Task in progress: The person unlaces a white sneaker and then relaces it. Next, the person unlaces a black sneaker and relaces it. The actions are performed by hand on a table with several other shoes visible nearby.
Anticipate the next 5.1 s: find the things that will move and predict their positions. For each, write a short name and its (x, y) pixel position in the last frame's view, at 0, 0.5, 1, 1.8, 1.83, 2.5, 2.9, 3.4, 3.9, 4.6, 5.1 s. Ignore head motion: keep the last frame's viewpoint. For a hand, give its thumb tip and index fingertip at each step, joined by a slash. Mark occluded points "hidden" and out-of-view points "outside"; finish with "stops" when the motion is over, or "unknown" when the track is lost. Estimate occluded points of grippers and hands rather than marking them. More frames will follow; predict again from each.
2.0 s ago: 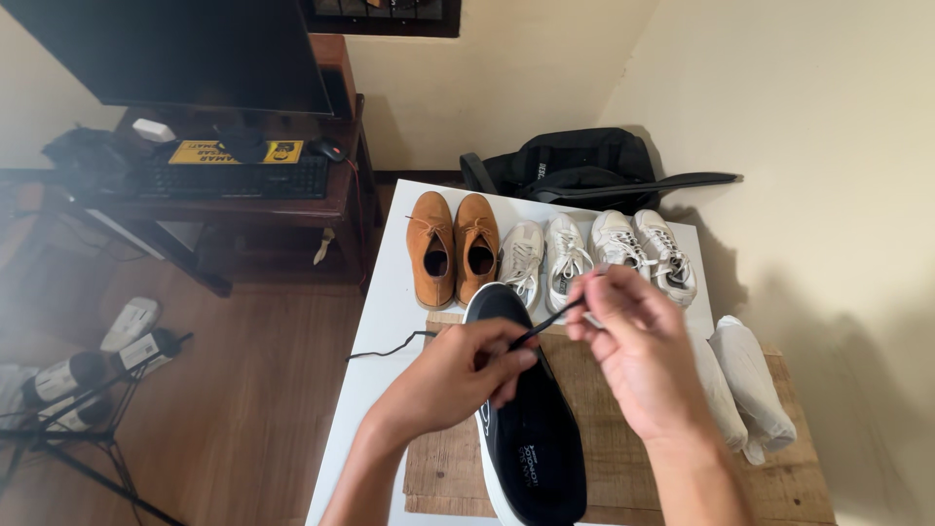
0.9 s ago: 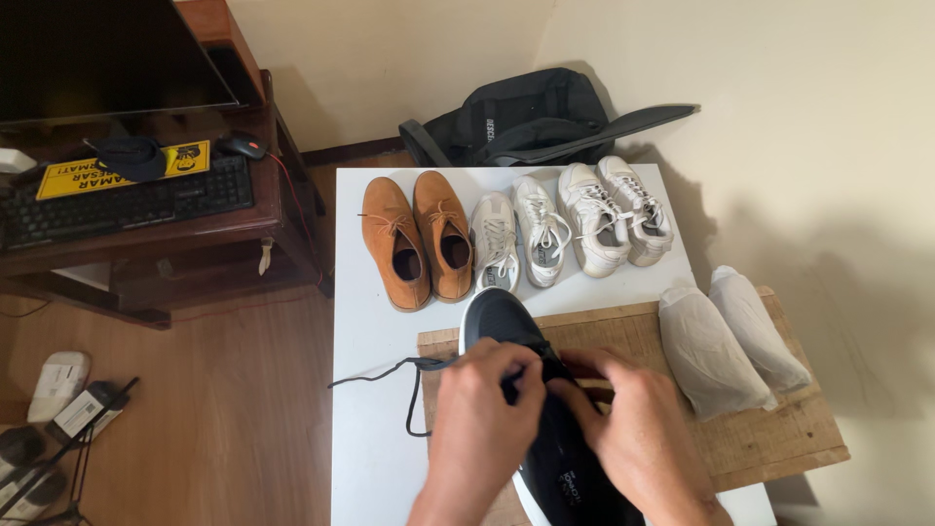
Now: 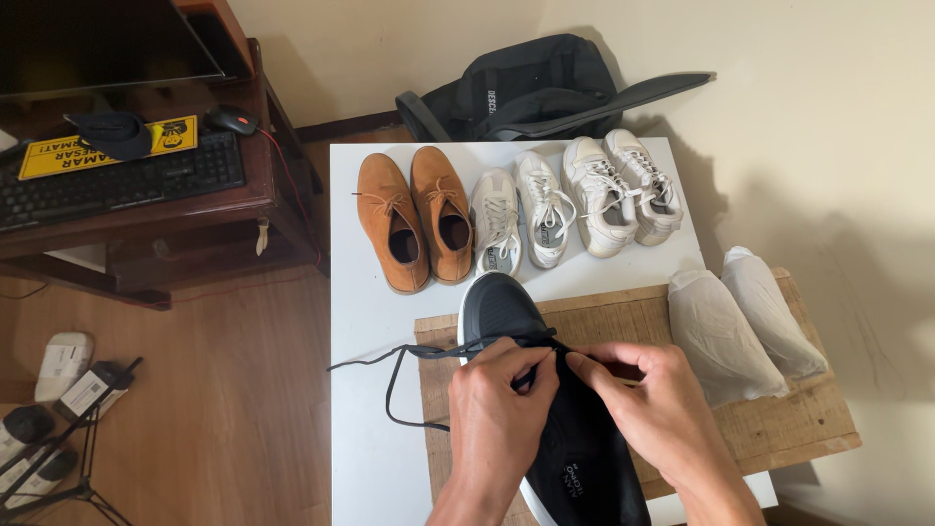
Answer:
black sneaker: (552, 402) (553, 403) (555, 403) (562, 395) (562, 395) (565, 393) (556, 394) (563, 388) (566, 380) (588, 375) (601, 377)
black shoelace: (453, 351) (453, 349) (457, 350) (600, 323) (613, 316) (624, 315) (594, 311) (606, 321) (598, 335) (626, 329) (630, 329)
left hand: (552, 362)/(546, 351) (544, 363)/(541, 352) (551, 361)/(541, 362) (581, 391)/(576, 375) (581, 391)/(576, 376) (588, 403)/(579, 383) (532, 340)/(483, 310) (548, 350)/(547, 333) (558, 345)/(557, 336) (616, 367)/(592, 340) (596, 344)/(582, 348)
right hand: (577, 362)/(570, 359) (569, 363)/(568, 358) (567, 351)/(557, 345) (656, 272)/(647, 286) (669, 266)/(656, 281) (695, 271)/(693, 275) (567, 338)/(574, 349) (653, 286)/(632, 303) (649, 274)/(631, 289) (687, 240)/(673, 255) (709, 229)/(688, 245)

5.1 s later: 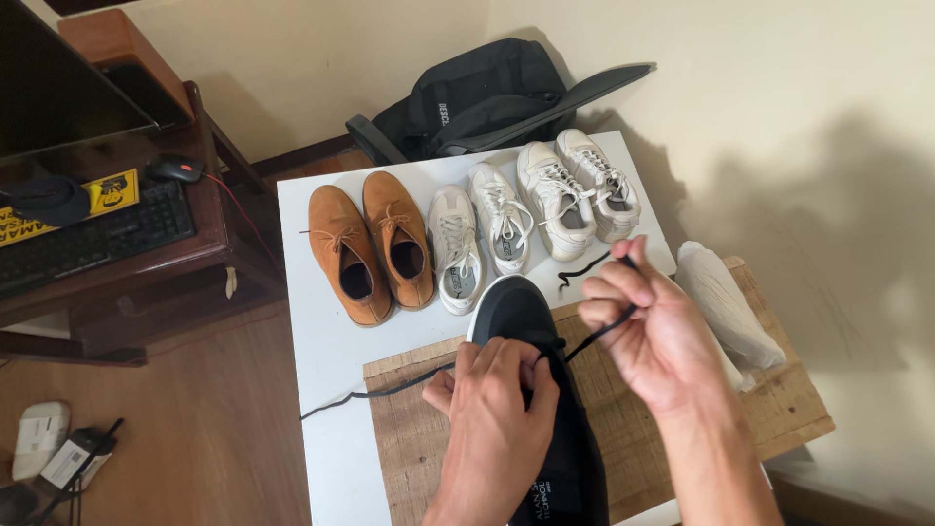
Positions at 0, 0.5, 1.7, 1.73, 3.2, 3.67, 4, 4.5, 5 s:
black sneaker: (549, 406) (548, 401) (548, 394) (549, 394) outside outside outside (592, 469) (574, 441)
black shoelace: (587, 343) (597, 352) (578, 343) (579, 343) (471, 371) (447, 393) (515, 353) (540, 346) (529, 337)
left hand: (548, 368)/(536, 372) (545, 368)/(538, 358) (549, 367)/(542, 355) (544, 367)/(537, 356) (520, 193)/(557, 233) (514, 207)/(534, 221) (469, 282)/(475, 285) (543, 370)/(514, 369) (509, 355)/(503, 363)
right hand: (646, 238)/(627, 257) (683, 249)/(648, 271) (612, 316)/(589, 324) (618, 312)/(595, 321) (509, 360)/(489, 367) (497, 467)/(488, 452) (608, 368)/(580, 331) (576, 351)/(566, 328) (567, 354)/(570, 354)

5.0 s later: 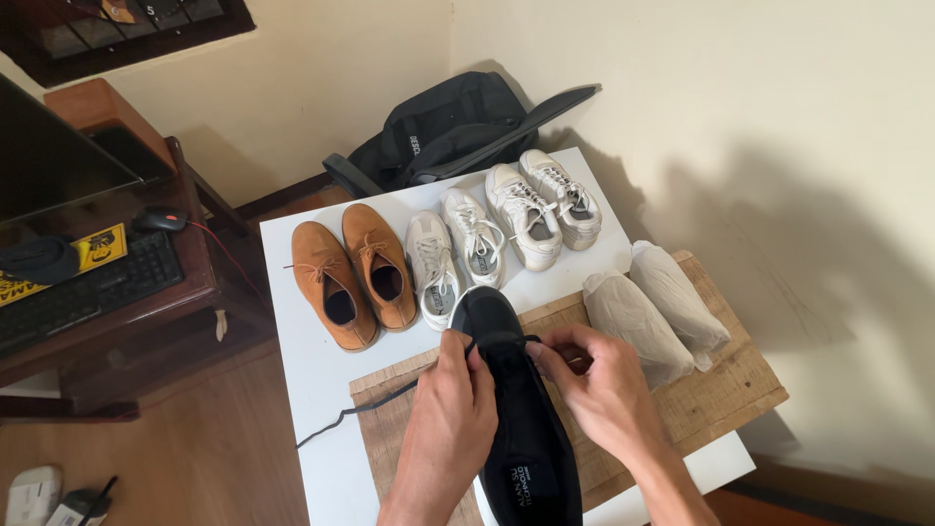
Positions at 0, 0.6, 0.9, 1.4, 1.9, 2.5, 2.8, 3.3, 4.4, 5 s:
black shoelace: (503, 340) (512, 364) (490, 418) (488, 405) (482, 361) (488, 354) (488, 353) (498, 354) (485, 345) (446, 348)
left hand: (480, 356)/(476, 365) (487, 366)/(479, 376) (496, 439)/(501, 407) (506, 414)/(509, 391) (521, 393)/(522, 383) (529, 397)/(527, 390) (521, 400)/(520, 396) (480, 369)/(474, 370) (511, 386)/(509, 368) (515, 367)/(508, 368)
right hand: (536, 352)/(541, 353) (560, 337)/(544, 331) (519, 401)/(501, 381) (487, 417)/(478, 415) (548, 402)/(554, 380) (559, 404)/(563, 398) (554, 410)/(554, 398) (558, 401)/(549, 398) (545, 343)/(537, 344) (536, 390)/(544, 366)

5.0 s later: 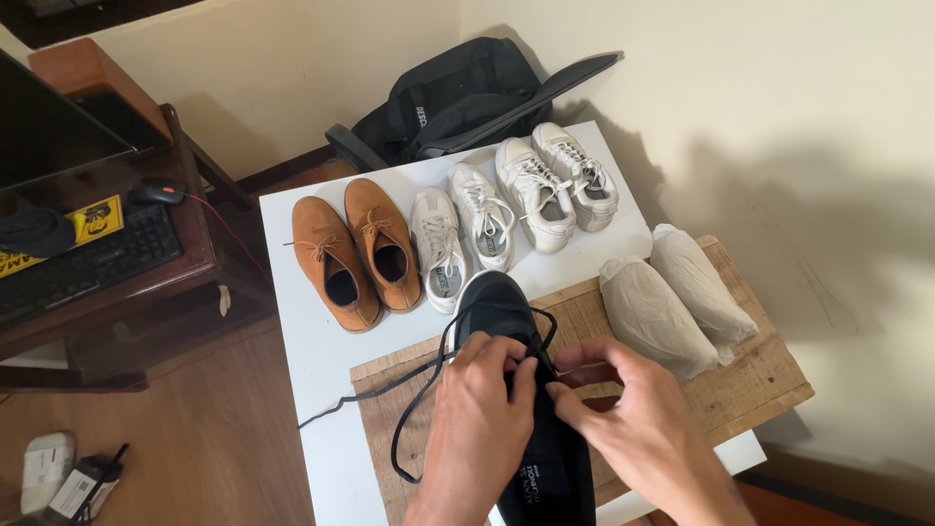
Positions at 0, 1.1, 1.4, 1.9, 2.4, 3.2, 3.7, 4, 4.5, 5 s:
black shoelace: (453, 343) (454, 349) (454, 351) (454, 350) (459, 348) (585, 339) (526, 314) (541, 316) (581, 320) (607, 317)
left hand: (527, 365)/(519, 365) (541, 379)/(535, 380) (539, 378)/(534, 381) (535, 372)/(534, 379) (531, 363)/(537, 360) (527, 372)/(512, 357) (483, 321)/(467, 311) (518, 283)/(483, 265) (572, 287)/(568, 281) (537, 292)/(534, 316)
right hand: (549, 388)/(557, 362) (570, 382)/(569, 386) (563, 391)/(564, 390) (571, 378)/(566, 379) (564, 373)/(551, 359) (668, 293)/(651, 296) (571, 356)/(582, 350) (565, 344)/(569, 357) (646, 291)/(623, 300) (797, 237)/(753, 244)

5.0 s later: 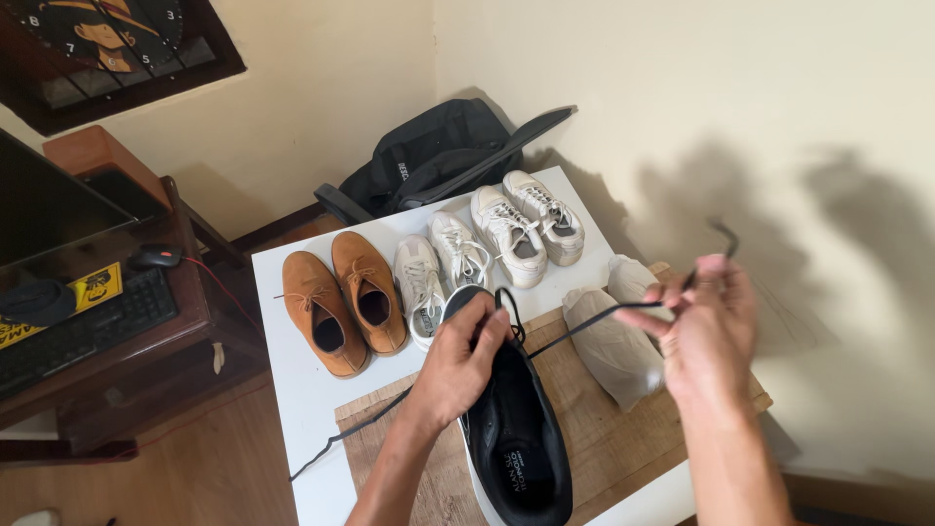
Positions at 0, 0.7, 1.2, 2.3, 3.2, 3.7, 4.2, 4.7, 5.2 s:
black sneaker: (511, 412) (508, 400) (510, 399) (512, 398) (503, 400) (503, 400) (503, 400) (490, 404) (491, 405)
black shoelace: (562, 336) (534, 333) (547, 348) (550, 339) (445, 360) (491, 353) (492, 354) (477, 347) (474, 347)
left hand: (499, 316)/(500, 340) (508, 373)/(497, 350) (518, 384)/(506, 357) (524, 375)/(506, 357) (381, 288)/(426, 310) (453, 357)/(465, 348) (519, 399)/(521, 372) (513, 390)/(501, 395) (523, 394)/(511, 398)
right hand: (714, 255)/(681, 264) (545, 355)/(552, 380) (590, 313)/(568, 294) (626, 303)/(623, 286) (407, 419)/(404, 390) (478, 432)/(453, 405) (534, 388)/(534, 364) (543, 389)/(547, 377) (552, 397)/(546, 381)

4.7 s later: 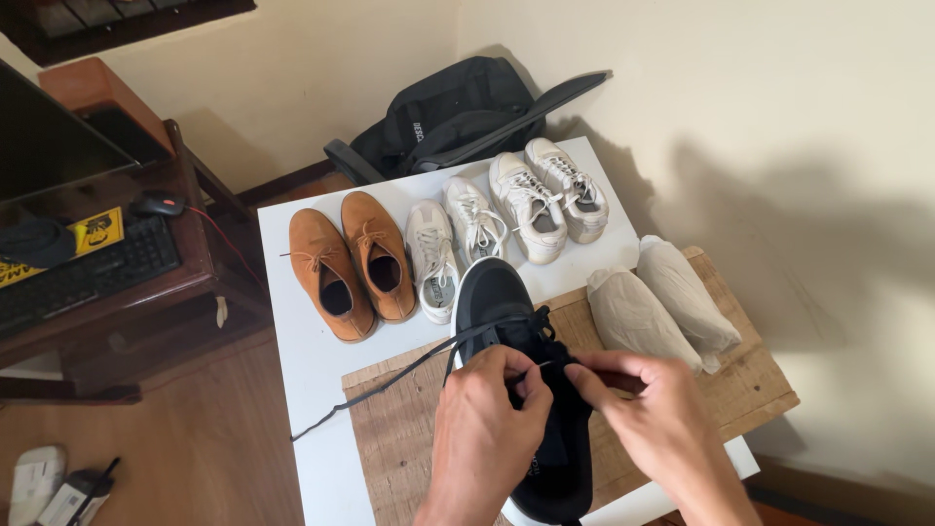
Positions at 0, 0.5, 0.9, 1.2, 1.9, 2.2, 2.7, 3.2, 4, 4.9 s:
black sneaker: (526, 392) (526, 392) (531, 393) (536, 395) (546, 393) (551, 393) (536, 385) (539, 385) (537, 391) (531, 381)
black shoelace: (504, 327) (500, 327) (504, 324) (507, 326) (533, 321) (570, 341) (598, 333) (590, 338) (588, 348) (456, 380)
left hand: (541, 374)/(527, 378) (550, 379)/(537, 382) (545, 375)/(532, 388) (549, 375)/(536, 381) (554, 367)/(545, 362) (563, 378)/(556, 372) (563, 402)/(576, 366) (556, 408)/(575, 369) (542, 354)/(536, 352) (458, 257)/(486, 272)
right hand: (570, 374)/(573, 361) (578, 382)/(571, 365) (577, 388)/(573, 365) (578, 385)/(575, 366) (594, 343)/(586, 340) (627, 323)/(617, 325) (691, 277)/(676, 281) (632, 305)/(617, 318) (641, 314)/(622, 322) (459, 430)/(469, 420)

